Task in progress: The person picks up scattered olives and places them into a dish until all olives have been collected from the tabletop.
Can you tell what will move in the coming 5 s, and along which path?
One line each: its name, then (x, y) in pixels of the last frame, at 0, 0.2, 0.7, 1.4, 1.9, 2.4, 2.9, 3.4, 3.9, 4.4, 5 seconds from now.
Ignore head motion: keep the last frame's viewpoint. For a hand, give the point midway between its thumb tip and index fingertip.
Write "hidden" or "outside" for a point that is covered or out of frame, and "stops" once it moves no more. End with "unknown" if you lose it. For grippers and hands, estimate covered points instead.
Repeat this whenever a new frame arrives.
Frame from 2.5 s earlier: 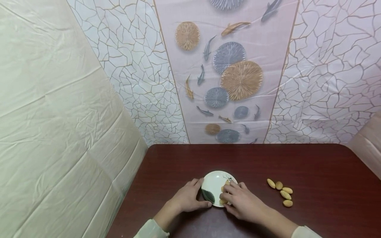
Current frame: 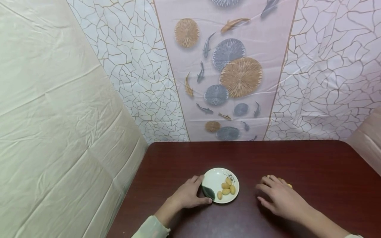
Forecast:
yellow olive: hidden hidden hidden (285, 190) (286, 191) (285, 190) (284, 190) (279, 189) (274, 189) (265, 187) (253, 185)
right hand: (259, 193) (263, 192) (272, 191) (279, 188) (284, 191) (284, 190) (284, 191) (279, 190) (273, 188) (266, 187) (254, 185)

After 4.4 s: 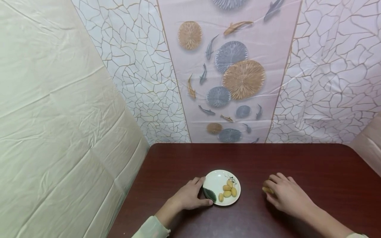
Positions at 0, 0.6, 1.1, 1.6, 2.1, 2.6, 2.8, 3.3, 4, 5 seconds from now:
yellow olive: (267, 190) (254, 188) (245, 186) (238, 187) (227, 190) (222, 190) (220, 192) stops
right hand: (268, 190) (256, 188) (247, 186) (239, 188) (230, 191) (225, 191) (224, 192) (226, 190) (243, 189) (280, 194)

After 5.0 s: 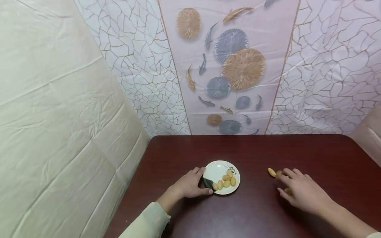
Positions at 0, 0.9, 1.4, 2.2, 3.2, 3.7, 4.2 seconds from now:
yellow olive: (288, 191) (288, 191) (288, 190) (277, 183) (243, 176) (234, 175) (223, 177)
right hand: (279, 184) (289, 194) (288, 193) (274, 184) (245, 177) (235, 176) (227, 177)

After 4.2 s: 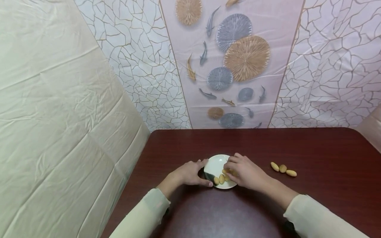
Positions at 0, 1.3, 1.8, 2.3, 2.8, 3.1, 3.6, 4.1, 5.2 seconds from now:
right hand: (229, 172) (231, 173) (240, 170) (250, 167) (260, 166) (266, 167) (273, 168) (277, 168) (270, 165)

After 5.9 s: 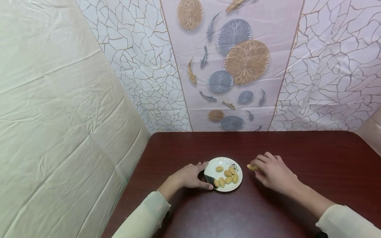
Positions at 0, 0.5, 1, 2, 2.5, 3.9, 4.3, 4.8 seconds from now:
slender yellow olive: (252, 167) (242, 168) (233, 170) (220, 175) stops
right hand: (256, 169) (245, 169) (236, 172) (224, 176) (223, 175) (249, 173) (261, 172) (276, 171)

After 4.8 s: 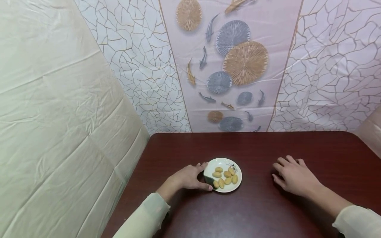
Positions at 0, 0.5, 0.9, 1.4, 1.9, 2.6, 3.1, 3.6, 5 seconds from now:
brownish yellow olive: (282, 172) (281, 172) (278, 172) (266, 169) (258, 168) (242, 168) (233, 172) (228, 170) (224, 168)
right hand: (276, 171) (282, 172) (279, 171) (267, 169) (258, 168) (242, 170) (234, 173) (229, 172) (237, 169)

